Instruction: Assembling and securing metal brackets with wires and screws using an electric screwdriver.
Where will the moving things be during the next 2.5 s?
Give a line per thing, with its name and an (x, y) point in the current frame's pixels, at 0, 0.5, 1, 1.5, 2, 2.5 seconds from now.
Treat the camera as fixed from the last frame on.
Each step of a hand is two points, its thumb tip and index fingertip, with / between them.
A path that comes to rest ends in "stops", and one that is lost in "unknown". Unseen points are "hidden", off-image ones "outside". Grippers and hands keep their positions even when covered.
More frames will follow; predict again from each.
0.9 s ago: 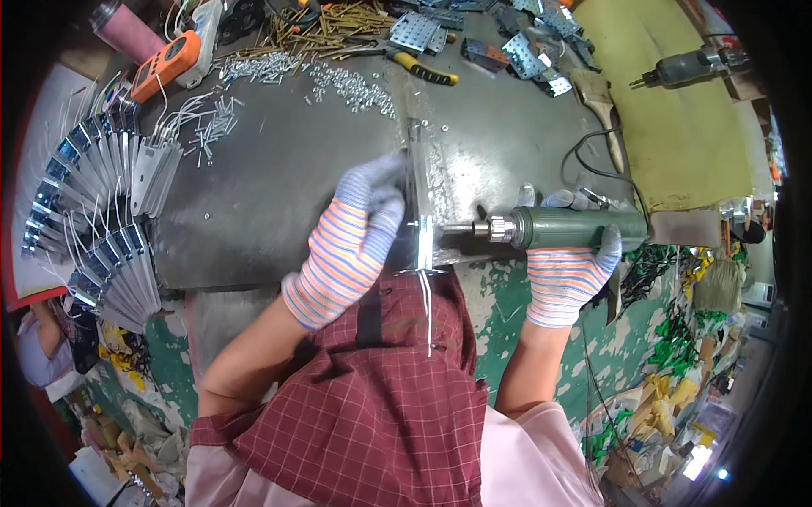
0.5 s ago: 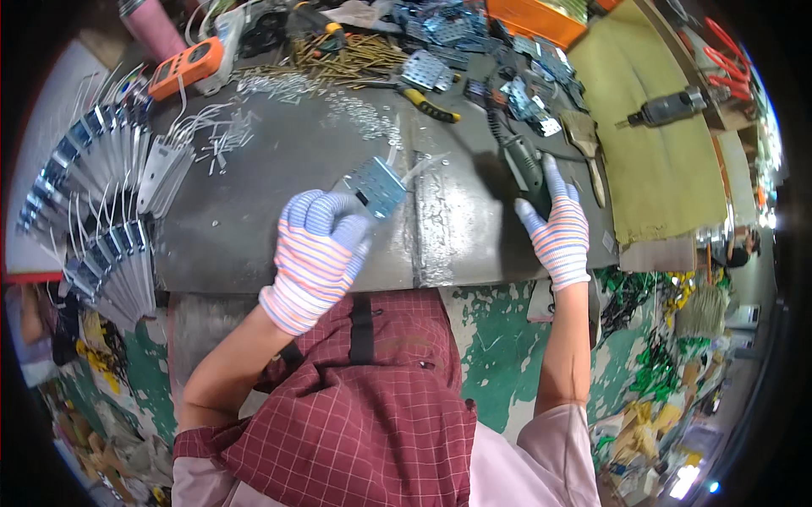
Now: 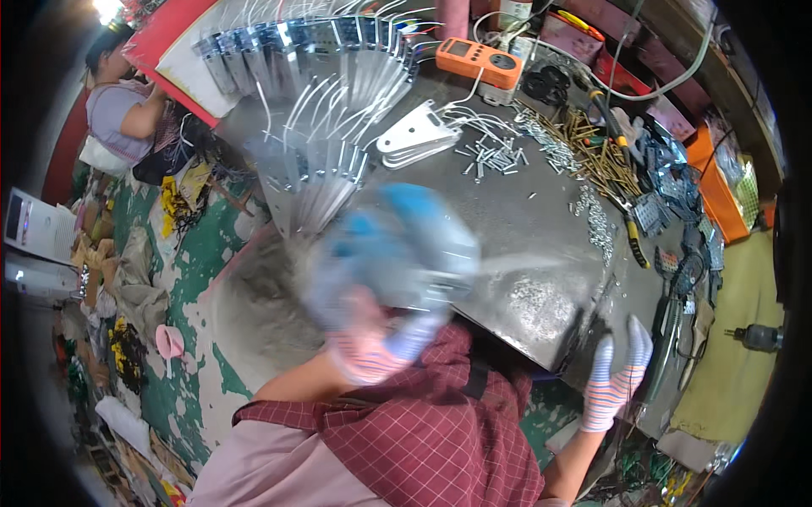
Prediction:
metal bracket assembly with white wires: (393, 247) (257, 181) (260, 190) (256, 192) (263, 193) (265, 188)
stack of triangular metal plates with wires: (417, 134) (417, 134) (417, 134) (404, 144) (456, 170) (503, 164)
left hand: (428, 297)/(378, 243) (293, 209)/(230, 172) (280, 214)/(233, 175) (241, 220)/(251, 202) (252, 202)/(284, 181) (251, 197)/(299, 172)
right hand: (611, 343)/(632, 321) (423, 312)/(424, 282) (338, 252)/(353, 208) (430, 149)/(403, 118) (475, 174)/(454, 155) (348, 242)/(369, 184)

